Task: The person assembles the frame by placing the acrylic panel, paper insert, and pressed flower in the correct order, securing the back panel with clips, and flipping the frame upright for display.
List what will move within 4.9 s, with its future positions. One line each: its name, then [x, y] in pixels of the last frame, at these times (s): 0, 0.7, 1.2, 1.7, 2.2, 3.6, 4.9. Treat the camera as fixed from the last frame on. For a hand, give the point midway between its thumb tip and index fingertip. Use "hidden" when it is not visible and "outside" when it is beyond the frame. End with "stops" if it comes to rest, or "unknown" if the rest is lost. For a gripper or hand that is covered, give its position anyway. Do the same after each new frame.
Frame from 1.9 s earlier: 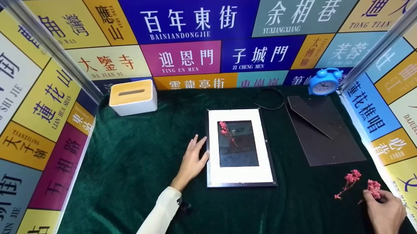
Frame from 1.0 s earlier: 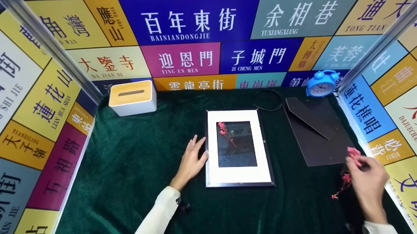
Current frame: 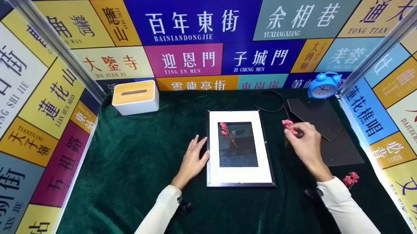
pink dried flower sprig: [289, 128] [263, 127] [246, 127] [242, 128] [246, 129] stops
right hand: [292, 127] [265, 126] [250, 126] [246, 126] [256, 125] [354, 155] [355, 181]

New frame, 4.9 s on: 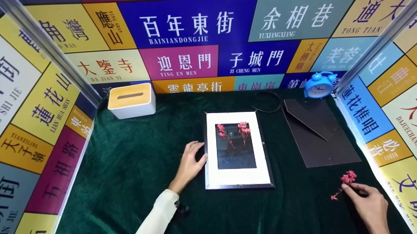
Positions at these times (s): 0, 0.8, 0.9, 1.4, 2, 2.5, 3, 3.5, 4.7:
pink dried flower sprig: [345, 183] [349, 184] [349, 182] [343, 167] [303, 142] [273, 140] [251, 140] [236, 149] [229, 151]
right hand: [352, 180] [354, 184] [355, 182] [350, 167] [309, 144] [279, 140] [259, 140] [243, 148] [240, 148]

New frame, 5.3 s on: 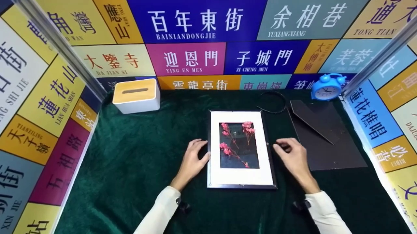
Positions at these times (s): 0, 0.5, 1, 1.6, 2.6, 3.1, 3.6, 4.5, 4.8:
black frame back panel with stand: [326, 134] [326, 134] [326, 134] [326, 134] [326, 134] hidden hidden [337, 142] [338, 141]
right hand: [279, 140] [310, 143] [336, 148] [362, 155] [360, 160] unknown

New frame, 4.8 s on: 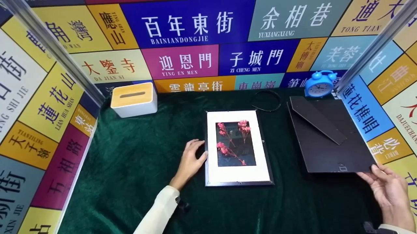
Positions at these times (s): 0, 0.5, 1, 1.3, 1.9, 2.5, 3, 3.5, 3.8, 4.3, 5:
black frame back panel with stand: [329, 134] [314, 131] [291, 129] [279, 131] [256, 146] [244, 163] [241, 154] [235, 128] [235, 126] [229, 117] [236, 121]
left hand: [210, 143] [210, 143] [209, 143] [204, 138] [200, 124] [210, 135] [206, 136] [196, 134] [198, 137] [203, 132] [215, 141]
right hand: [374, 160] [363, 157] [340, 146] [329, 141] [306, 136] [288, 136] [287, 129] [288, 122] [287, 124] [269, 130] [262, 131]

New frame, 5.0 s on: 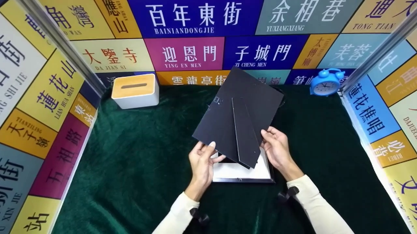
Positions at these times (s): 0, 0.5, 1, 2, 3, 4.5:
black frame back panel with stand: [239, 117] [243, 118] [240, 131] [237, 133] [240, 135] [238, 138]
left hand: [217, 136] [204, 128] [213, 128] [212, 135] [217, 139] [215, 143]
right hand: [265, 128] [270, 127] [267, 133] [266, 140] [272, 143] [271, 146]

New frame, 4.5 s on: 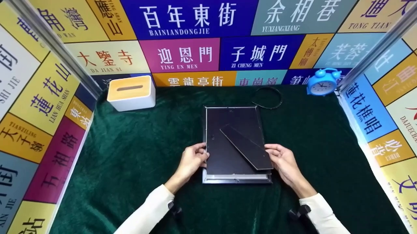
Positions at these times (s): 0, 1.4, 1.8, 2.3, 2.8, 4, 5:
right hand: [268, 147] [267, 149] [267, 149] [265, 145] [264, 146] [253, 153] [242, 167]

